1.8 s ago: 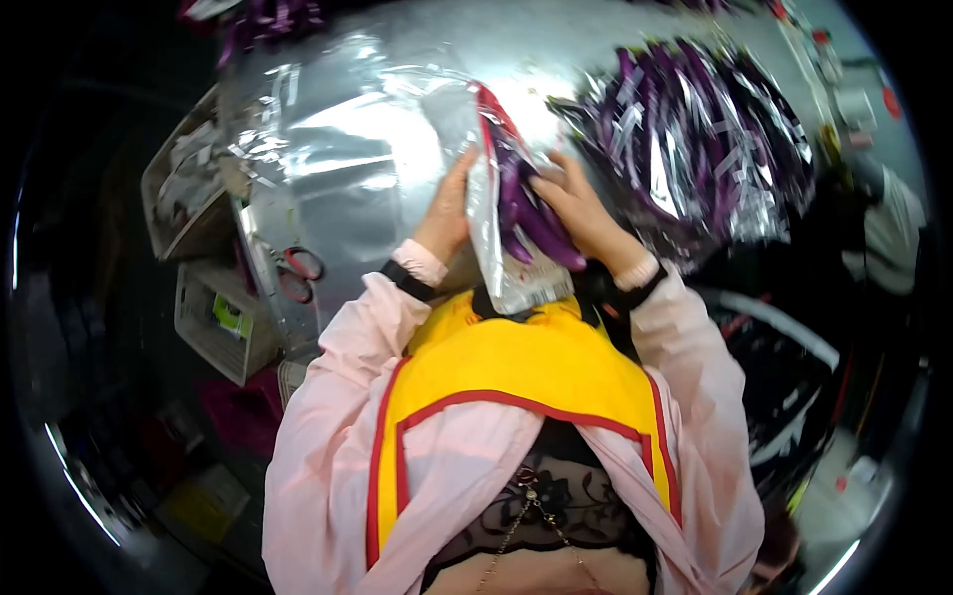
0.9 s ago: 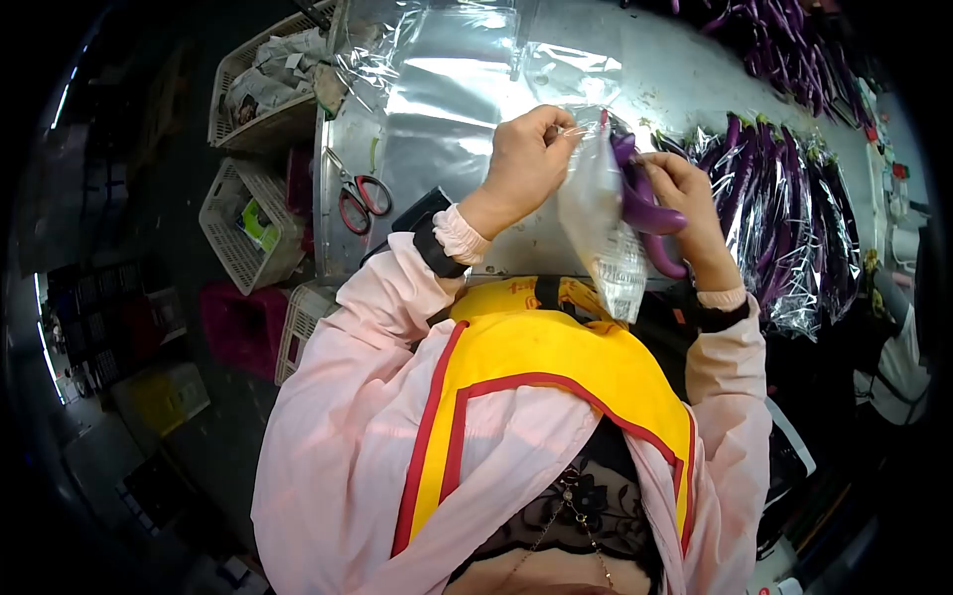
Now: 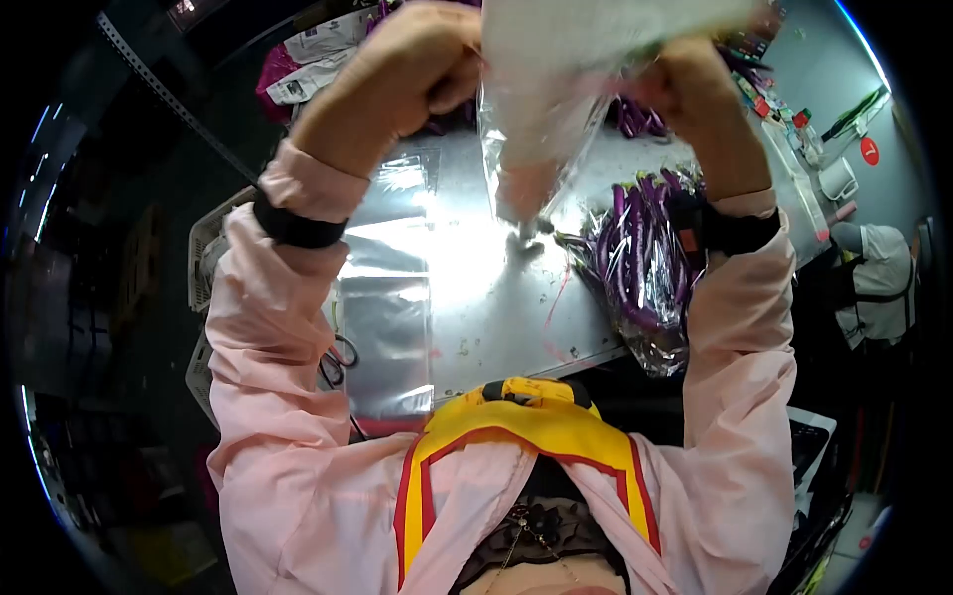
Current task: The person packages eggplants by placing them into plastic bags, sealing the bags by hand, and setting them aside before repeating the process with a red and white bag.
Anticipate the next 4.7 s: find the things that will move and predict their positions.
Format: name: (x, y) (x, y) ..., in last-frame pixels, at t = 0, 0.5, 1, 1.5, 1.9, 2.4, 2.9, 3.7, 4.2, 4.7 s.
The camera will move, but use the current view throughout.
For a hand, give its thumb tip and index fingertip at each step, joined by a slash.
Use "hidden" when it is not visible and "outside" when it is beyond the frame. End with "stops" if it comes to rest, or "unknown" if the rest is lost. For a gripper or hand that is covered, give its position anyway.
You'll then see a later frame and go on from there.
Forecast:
red and white printed bag: (558, 67) (521, 58) (551, 337) (562, 347) (771, 214) (698, 242) stops
bunch of purple eggplants: (532, 201) (519, 130) (487, 224) (482, 224) (467, 229) (472, 242) stops
clear plastic bag: (539, 141) (523, 98) (501, 255) (489, 251) (478, 261) (483, 277) (480, 279) (495, 277) stops
left hand: (496, 45)/(497, 60) outside (531, 291)/(535, 257) (520, 261)/(521, 257) (491, 252)/(490, 234) (479, 328)/(481, 331) (489, 347)/(486, 358) (518, 364)/(514, 355) (512, 382)/(512, 342) (522, 365)/(527, 358)
right hand: (625, 48)/(621, 56) outside (591, 346)/(586, 336) (592, 391)/(608, 351) (769, 313)/(781, 289) (583, 286)/(594, 276) (534, 379)/(539, 376) (567, 358)/(582, 345) (559, 330)/(561, 340) (580, 321)/(575, 333)

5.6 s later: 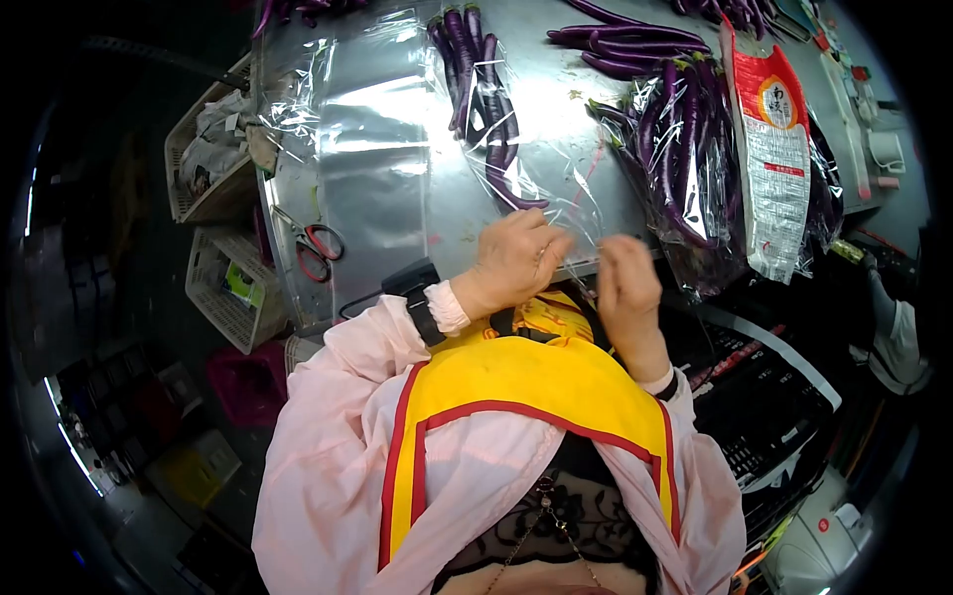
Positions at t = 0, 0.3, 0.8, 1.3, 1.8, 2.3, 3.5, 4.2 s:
bunch of purple eggplants: (484, 104) (484, 104) (484, 104) (487, 83) stops
clear plastic bag: (506, 141) (501, 133) (492, 122) (505, 118) (503, 114) (520, 126) (529, 142) (526, 148)
left hand: (568, 248)/(564, 236) (561, 257)/(581, 239) (567, 257)/(580, 245) (574, 267)/(592, 254) (573, 256)/(595, 241) (555, 242)/(558, 230) (549, 258)/(560, 263) (530, 251)/(541, 259)
right hand: (608, 253)/(609, 239) (573, 234)/(569, 218) (525, 217)/(526, 181) (543, 172)/(552, 155) (521, 148)/(539, 140) (586, 269)/(586, 255) (565, 280)/(568, 267) (587, 316)/(601, 309)

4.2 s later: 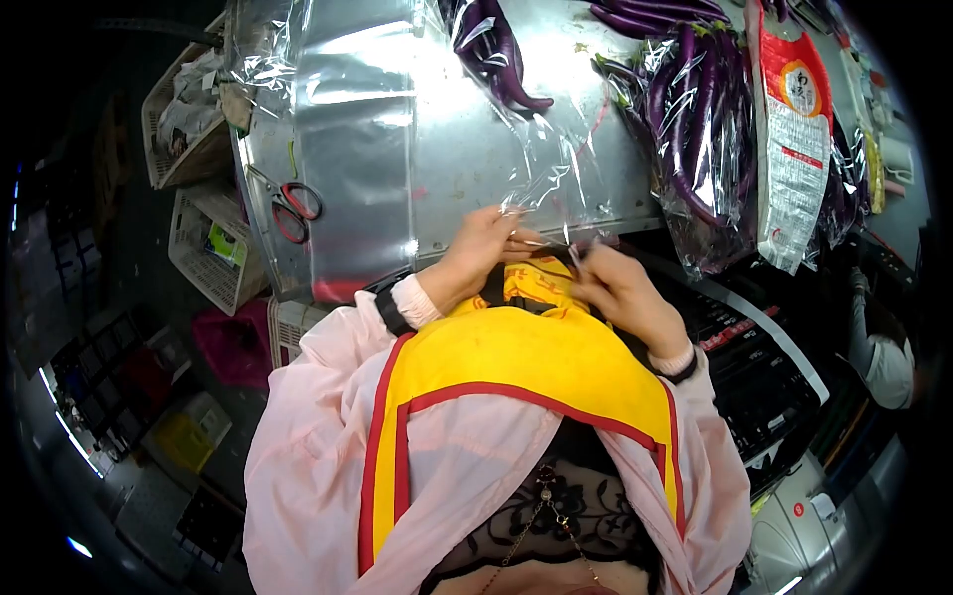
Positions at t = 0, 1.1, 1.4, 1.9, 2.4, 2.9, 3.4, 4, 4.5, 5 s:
red and white printed bag: (794, 143) (794, 143) (794, 143) (794, 143) (794, 143) (794, 143) (794, 143) (794, 143) (783, 134) (479, 44)
bunch of purple eggplants: (488, 37) (488, 37) (488, 37) (488, 37) (488, 37) (488, 37) (463, 31) (564, 43) (915, 208) (814, 141)
clear plastic bag: (524, 101) (501, 91) (501, 87) (492, 91) (474, 39) (467, 2) (467, 21) (594, 46) hidden (833, 156)
left hand: (524, 214)/(535, 222) (490, 136)/(488, 148) (494, 122)/(490, 130) (450, 166)/(445, 133) (470, 118)/(455, 117) (452, 15)/(452, 23) (438, 29)/(432, 34) (532, 12)/(561, 49) (774, 105)/(770, 98) (439, 61)/(403, 54)
right hand: (583, 288)/(599, 282) (577, 130)/(585, 146) (576, 131)/(583, 146) (576, 147)/(582, 137) (575, 121)/(556, 94) (523, 1)/(525, 2) (499, 22)/(524, 24) (588, 91)/(585, 59) unknown

